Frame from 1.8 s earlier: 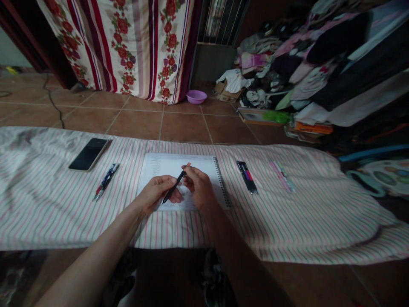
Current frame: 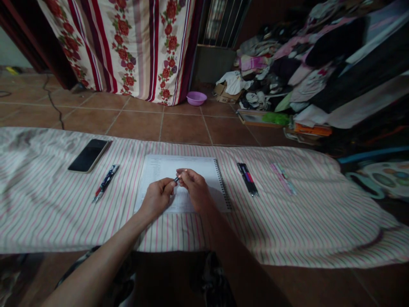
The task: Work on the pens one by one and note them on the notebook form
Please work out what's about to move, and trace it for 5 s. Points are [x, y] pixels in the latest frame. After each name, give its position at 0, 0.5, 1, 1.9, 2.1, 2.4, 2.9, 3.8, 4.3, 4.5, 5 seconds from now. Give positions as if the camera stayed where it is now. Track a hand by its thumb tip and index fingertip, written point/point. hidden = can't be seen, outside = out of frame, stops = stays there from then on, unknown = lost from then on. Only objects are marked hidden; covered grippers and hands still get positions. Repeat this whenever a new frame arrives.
left hand: [175, 183]/[174, 195] [173, 182]/[176, 186] [174, 184]/[177, 188] [172, 184]/[175, 188] [173, 184]/[176, 189] [174, 185]/[176, 191] [172, 184]/[175, 187] stops

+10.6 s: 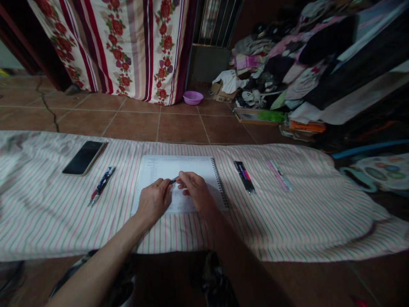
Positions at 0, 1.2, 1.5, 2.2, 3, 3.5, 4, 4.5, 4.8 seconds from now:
orange pen cap: [178, 178] [180, 179] [179, 178] [181, 179] [184, 177] [190, 176] stops
right hand: [181, 172]/[178, 178] [181, 176]/[181, 172] [182, 175]/[182, 172] [184, 176]/[181, 172] [186, 175]/[184, 170] [191, 174]/[188, 169] stops

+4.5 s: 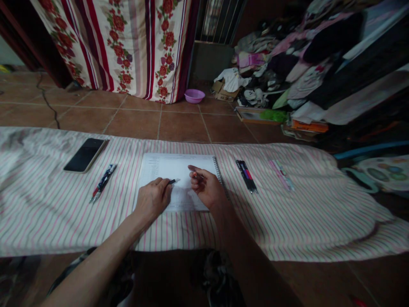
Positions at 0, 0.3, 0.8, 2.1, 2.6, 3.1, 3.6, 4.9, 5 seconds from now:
black pen barrel: [171, 182] [170, 182] [171, 181] [177, 183] [174, 179] [170, 177] [167, 179] [162, 174] [161, 174]
left hand: [171, 186]/[169, 187] [171, 186]/[169, 187] [171, 185]/[170, 186] [176, 185]/[178, 182] [174, 180]/[175, 173] [173, 186]/[178, 187] [173, 184]/[175, 183] [166, 177]/[169, 178] [165, 176]/[168, 177]
right hand: [195, 171]/[192, 167] [195, 171]/[192, 168] [196, 171]/[197, 167] [184, 183]/[180, 180] [184, 182]/[182, 180] [183, 184]/[182, 182] stops

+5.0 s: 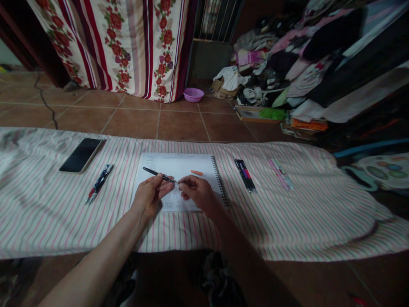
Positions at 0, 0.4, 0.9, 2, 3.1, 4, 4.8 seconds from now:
black pen barrel: [158, 174] [157, 174] [156, 173] [151, 172] [160, 175] [162, 175] [167, 178]
thin pen ink refill: hidden hidden hidden [177, 175] [179, 173] [169, 167] [171, 168]
left hand: [162, 176]/[165, 177] [160, 175]/[163, 176] [159, 174]/[162, 175] [155, 173]/[159, 174] [164, 178]/[171, 179] [168, 178]/[172, 180] [172, 179]/[170, 188]
right hand: [179, 186]/[179, 185] [181, 185]/[177, 183] [180, 185]/[178, 183] [193, 177]/[190, 178] [191, 178]/[190, 177] [177, 176]/[178, 175] [179, 177]/[179, 176]

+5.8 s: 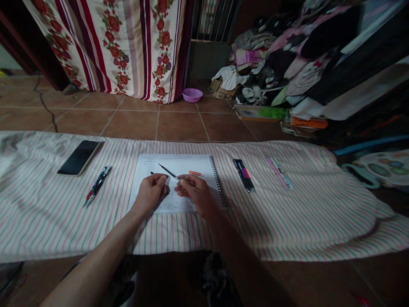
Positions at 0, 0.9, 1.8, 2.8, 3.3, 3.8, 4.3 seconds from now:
black pen barrel: [160, 182] [156, 187] [156, 188] [149, 191] [142, 174] [134, 177] [133, 175]
thin pen ink refill: [169, 171] [164, 173] [171, 168] [172, 166] [172, 164] [175, 170] [174, 172]
left hand: [167, 177]/[169, 180] [168, 172]/[168, 177] [164, 176]/[169, 176] [146, 191]/[156, 190] [144, 179]/[147, 174] [136, 179]/[140, 172] [135, 178]/[137, 170]
right hand: [178, 179]/[178, 179] [171, 189]/[172, 184] [181, 176]/[180, 176] [183, 172]/[182, 172] [185, 171]/[184, 171] [186, 177]/[186, 173] [191, 175]/[189, 171]

